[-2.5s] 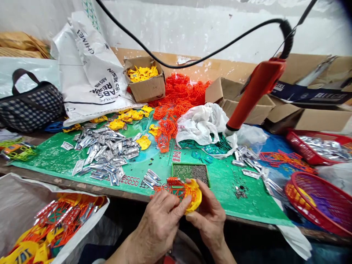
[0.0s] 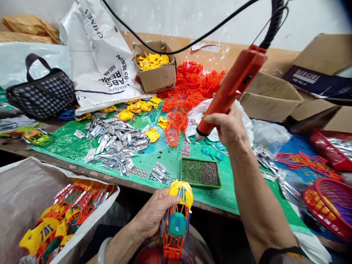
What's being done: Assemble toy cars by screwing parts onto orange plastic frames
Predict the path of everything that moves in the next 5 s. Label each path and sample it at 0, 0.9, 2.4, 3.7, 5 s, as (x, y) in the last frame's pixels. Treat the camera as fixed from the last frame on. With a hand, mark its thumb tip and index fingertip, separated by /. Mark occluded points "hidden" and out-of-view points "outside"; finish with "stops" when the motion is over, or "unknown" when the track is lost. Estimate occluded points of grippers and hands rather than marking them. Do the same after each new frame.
toy car body with yellow hood: (177, 219) (182, 218) (185, 232) (184, 236) (181, 221)
red electric screwdriver: (231, 89) (239, 134) (268, 154) (245, 170) (239, 140)
left hand: (184, 199)/(188, 203) (189, 197)/(190, 201) (189, 207)/(190, 212) (188, 207)/(189, 210) (185, 198)/(187, 204)
right hand: (206, 117)/(211, 106) (205, 147)/(208, 149) (208, 174)/(216, 155) (189, 185)/(193, 187) (204, 153)/(208, 154)

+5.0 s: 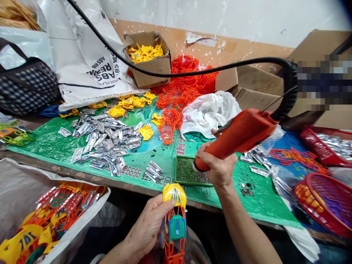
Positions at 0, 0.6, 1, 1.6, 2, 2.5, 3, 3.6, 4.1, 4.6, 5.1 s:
red electric screwdriver: (235, 137) (238, 137) (271, 167) (259, 171) (258, 179) (275, 148) (243, 138) (237, 140) (264, 137) (258, 167) (257, 167)
left hand: (179, 199)/(181, 204) (178, 197)/(180, 200) (178, 197)/(180, 200) (177, 198)/(179, 201) (177, 200)/(179, 203) (180, 203)/(183, 210) (183, 203)/(185, 212) (182, 203)/(188, 207) (175, 194)/(181, 200) (175, 196)/(181, 199) (176, 196)/(180, 203)
right hand: (199, 152)/(203, 152) (201, 151)/(206, 151) (210, 185)/(227, 153) (197, 188)/(214, 154) (192, 192)/(203, 168) (218, 163)/(232, 147) (202, 151)/(206, 153) (199, 152)/(202, 154) (212, 153)/(220, 151) (197, 190)/(210, 159) (194, 189)/(210, 154)

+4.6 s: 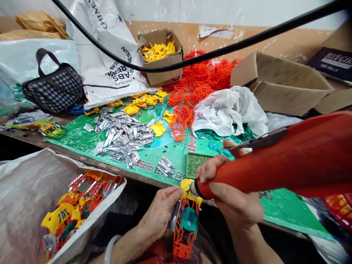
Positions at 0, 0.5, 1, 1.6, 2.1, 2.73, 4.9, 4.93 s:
toy car body with yellow hood: (186, 219) (187, 220) (186, 220) (182, 215) (123, 221) (80, 199) hidden hidden
red electric screwdriver: (281, 163) (279, 164) (279, 167) (285, 165) (183, 158) (137, 133) (258, 82) (258, 82)
left hand: (187, 190)/(192, 194) (188, 190)/(191, 198) (187, 189)/(191, 196) (186, 185)/(189, 189) (132, 192)/(139, 189) (92, 195)/(100, 188) (175, 126)/(173, 121) (175, 125)/(173, 121)
right hand: (210, 183)/(225, 154) (207, 182)/(224, 150) (204, 184)/(222, 152) (223, 179)/(241, 145) (121, 184)/(134, 164) (93, 156)/(103, 154) (186, 142)/(188, 137) (186, 142)/(188, 137)

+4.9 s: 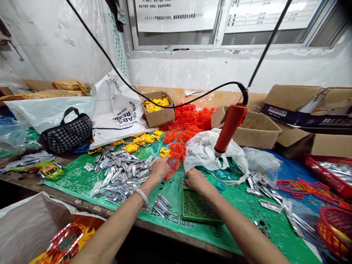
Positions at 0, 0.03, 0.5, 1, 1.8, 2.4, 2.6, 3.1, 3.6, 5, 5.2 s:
red electric screwdriver: (230, 128) (230, 128) (230, 128) (230, 128) (230, 128) (230, 128) (230, 128) (230, 128) (230, 128) (230, 128) (237, 132)
orange plastic car frame: (172, 167) (171, 167) (169, 171) (153, 171) (159, 190) (174, 212) (178, 221) (174, 211) (180, 208) (183, 221) (184, 225)
teal plastic car canopy: hidden hidden (184, 176) (177, 169) (174, 184) (177, 193) (177, 202) (179, 210) (185, 208) (184, 221) (186, 224)
left hand: (172, 162)/(170, 157) (172, 161)/(170, 157) (171, 167)/(170, 162) (163, 168)/(161, 165) (157, 183)/(165, 181) (174, 205)/(175, 186) (175, 205)/(181, 194) (179, 199)/(181, 194) (178, 197)/(179, 192) (188, 220)/(181, 199) (189, 224)/(183, 202)
right hand: (183, 177)/(185, 172) (183, 177)/(184, 172) (183, 173)/(185, 177) (175, 168)/(180, 171) (173, 184)/(171, 176) (177, 196)/(173, 186) (179, 203)/(171, 197) (182, 218)/(176, 208) (187, 215)/(184, 201) (253, 162)/(277, 148) (235, 142)/(238, 130)

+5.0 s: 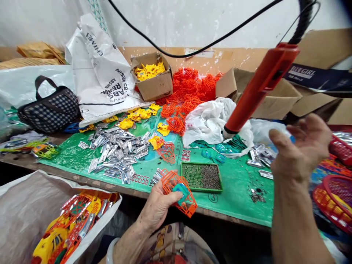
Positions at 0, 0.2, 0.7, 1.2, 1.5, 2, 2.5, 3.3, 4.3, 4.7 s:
red electric screwdriver: (260, 88) (248, 99) (217, 131) (220, 138) (220, 139) (220, 139) hidden (214, 179) hidden (235, 151)
orange plastic car frame: (179, 193) (180, 196) (182, 203) (182, 202) (182, 202) (181, 201) (180, 201) (179, 203) (176, 220) (179, 212)
teal plastic car canopy: (180, 193) (182, 196) (183, 201) (183, 200) (183, 199) (182, 198) (183, 199) (182, 201) (177, 217) (180, 210)
left hand: (184, 193)/(178, 173) (185, 196)/(180, 176) (187, 201)/(184, 184) (187, 199)/(183, 184) (187, 199)/(183, 186) (184, 196)/(179, 182) (187, 201)/(182, 189) (188, 203)/(180, 192) (181, 207)/(179, 202) (182, 201)/(180, 195)
right hand: (263, 133)/(298, 114) (244, 110)/(249, 95) (198, 146)/(202, 130) (199, 149)/(203, 140) (198, 150)/(202, 145) (201, 150)/(205, 151) (205, 183)/(219, 146) (194, 191)/(208, 155) (218, 164)/(227, 146) (206, 156)/(211, 157)

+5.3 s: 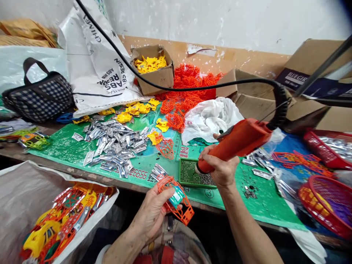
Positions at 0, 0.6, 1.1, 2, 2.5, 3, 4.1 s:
red electric screwdriver: (235, 144) (261, 139) (265, 166) (262, 168) (266, 169) (249, 145) (241, 146)
orange plastic car frame: (175, 199) (174, 196) (171, 197) (173, 197) (173, 196) (173, 190) (174, 192)
teal plastic car canopy: (176, 197) (174, 194) (172, 194) (173, 195) (174, 193) (175, 188) (174, 188)
left hand: (178, 188)/(174, 184) (176, 192)/(171, 177) (176, 193)/(170, 178) (179, 193)/(172, 180) (179, 190)/(174, 181) (177, 184)/(172, 172) (176, 188)/(172, 177)
right hand: (204, 154)/(208, 153) (218, 156)/(225, 138) (222, 188)/(234, 153) (209, 187)/(222, 148) (202, 189)/(213, 155) (209, 157)/(213, 157) (205, 156)/(210, 155)

